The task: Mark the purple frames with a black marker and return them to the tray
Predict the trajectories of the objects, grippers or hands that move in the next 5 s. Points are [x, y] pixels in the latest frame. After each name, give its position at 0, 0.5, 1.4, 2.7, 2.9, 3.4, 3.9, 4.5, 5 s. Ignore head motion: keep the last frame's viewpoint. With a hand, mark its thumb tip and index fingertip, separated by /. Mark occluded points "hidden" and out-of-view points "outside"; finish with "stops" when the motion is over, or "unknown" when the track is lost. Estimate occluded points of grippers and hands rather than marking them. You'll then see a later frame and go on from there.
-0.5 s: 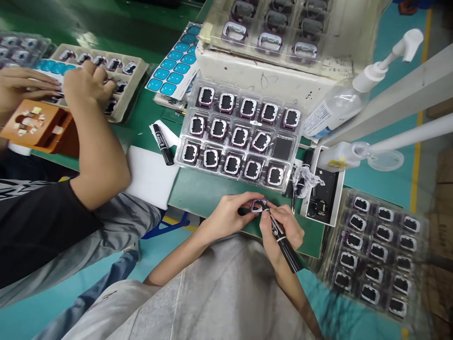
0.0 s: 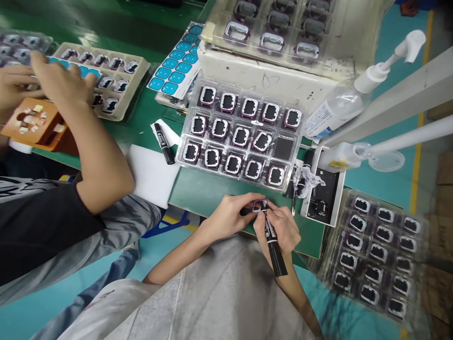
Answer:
black marker: [273, 243] [280, 243] [282, 241] [302, 249] [301, 247] [300, 245] [299, 245] [296, 244] [293, 244]
purple frame: [258, 206] [258, 206] [258, 205] [286, 147] stops
purple frame: [207, 95] [207, 95] [207, 95] [207, 95] [207, 95] [207, 93] [207, 97] [225, 172] [257, 208]
left hand: [257, 212]/[267, 199] [258, 212]/[267, 201] [261, 214]/[264, 198] [284, 157]/[294, 137] [282, 152]/[285, 139] [212, 92]/[214, 95] [212, 106]/[211, 104] [219, 165]/[222, 166] [264, 222]/[263, 199]
right hand: [259, 214]/[259, 215] [262, 215]/[263, 214] [263, 212]/[265, 215] [285, 221]/[290, 223] [284, 220]/[287, 222] stops

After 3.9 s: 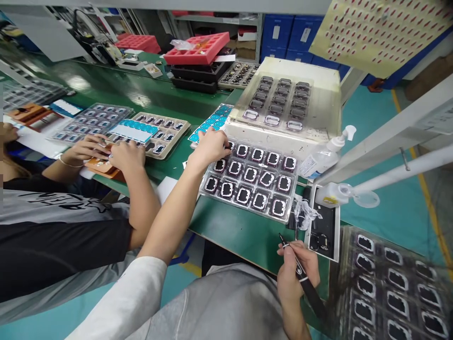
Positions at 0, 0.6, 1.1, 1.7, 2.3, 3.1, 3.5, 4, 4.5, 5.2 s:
black marker: [302, 277] [299, 275] [296, 273] [290, 271] [290, 272] [289, 270] [286, 273] [286, 273] [292, 280] [293, 280]
purple frame: [226, 147] [239, 199] [261, 234] [264, 237] stops
left hand: [229, 152]/[228, 151] [235, 194]/[235, 196] [268, 250]/[267, 227] [267, 247]/[270, 227] [268, 246]/[271, 233] [265, 245]/[270, 235] [265, 246]/[270, 235] [266, 247]/[268, 233] [270, 252]/[269, 230] [265, 246]/[269, 231]

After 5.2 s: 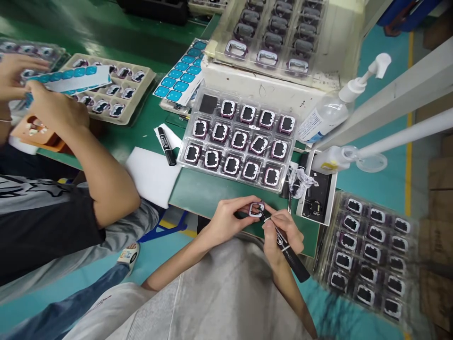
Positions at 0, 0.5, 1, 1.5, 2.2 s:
black marker: [286, 248] [283, 244] [280, 244] [278, 242] [281, 245]

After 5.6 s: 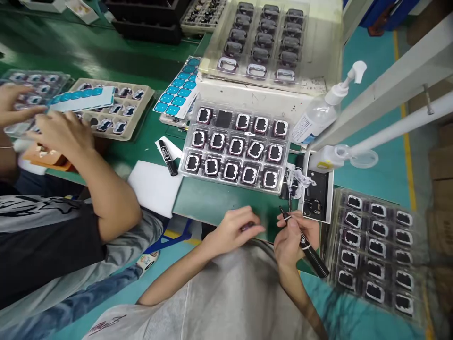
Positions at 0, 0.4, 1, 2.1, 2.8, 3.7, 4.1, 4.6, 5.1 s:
black marker: [305, 245] [305, 243] [302, 242] [282, 238] [283, 238] [279, 241] [277, 240] [281, 243] [284, 249]
purple frame: [247, 227] [247, 210] [244, 198] [254, 209] stops
left hand: [261, 222]/[256, 228] [247, 203]/[254, 203] [247, 201]/[245, 187] [258, 217]/[259, 204] [258, 216]/[261, 204] [258, 215]/[261, 206] [258, 215]/[260, 203] [263, 220]/[259, 203] [263, 223]/[258, 204]
right hand: [290, 220]/[283, 224] [289, 219]/[285, 224] [285, 219]/[281, 222] [261, 218]/[264, 217] [262, 217]/[264, 216] [261, 217]/[260, 216] [260, 216]/[259, 217] [261, 218]/[263, 218] [263, 224]/[266, 222]

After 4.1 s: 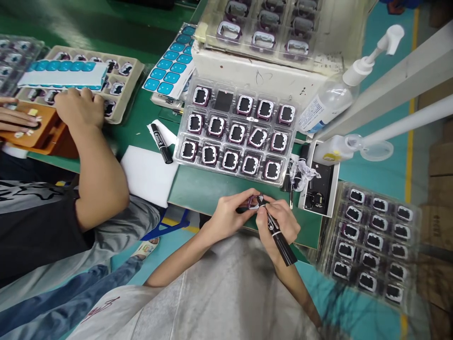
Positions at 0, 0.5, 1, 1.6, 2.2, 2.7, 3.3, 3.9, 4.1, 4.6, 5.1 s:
black marker: [277, 234] [281, 237] [284, 244] [285, 244] [294, 244] [291, 237] [293, 243] [293, 242] [287, 235] stops
purple frame: [253, 203] [254, 202] [253, 203] [255, 202] [243, 167] [226, 101] [224, 100] stops
purple frame: [245, 105] [245, 105] [245, 105] [245, 105] [245, 105] [245, 105] [250, 101] [250, 196] [258, 202] stops
left hand: [258, 208]/[260, 195] [263, 213]/[259, 195] [262, 216]/[258, 196] [264, 218]/[258, 195] [250, 179]/[246, 155] [228, 107]/[227, 81] [253, 105]/[243, 100] [260, 212]/[257, 186] [262, 211]/[266, 195] stops
right hand: [260, 208]/[260, 209] [262, 211]/[263, 211] [263, 217]/[266, 216] [264, 218]/[268, 217] [276, 219]/[281, 218] [274, 219]/[281, 216] [273, 220]/[281, 217] [272, 217]/[278, 216] [266, 214]/[272, 213] [265, 211]/[268, 210] [266, 209]/[269, 210]

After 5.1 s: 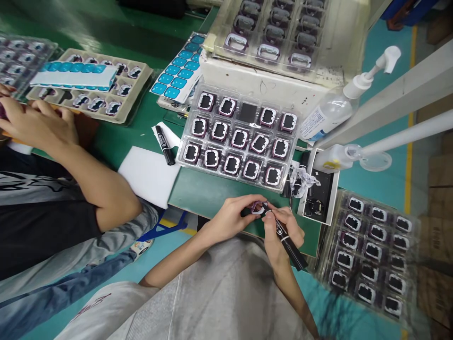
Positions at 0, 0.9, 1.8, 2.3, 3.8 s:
black marker: [285, 239] [280, 239] [279, 239] [284, 244] [292, 245]
purple frame: [258, 209] [257, 208] [258, 208] [259, 206] [250, 111]
left hand: [260, 213]/[267, 201] [260, 214]/[268, 202] [259, 214]/[267, 201] [263, 217]/[266, 197] [251, 116]/[257, 97]
right hand: [266, 214]/[269, 216] [264, 214]/[266, 215] [262, 214]/[264, 214] [265, 218]/[267, 217] [274, 221]/[278, 221]

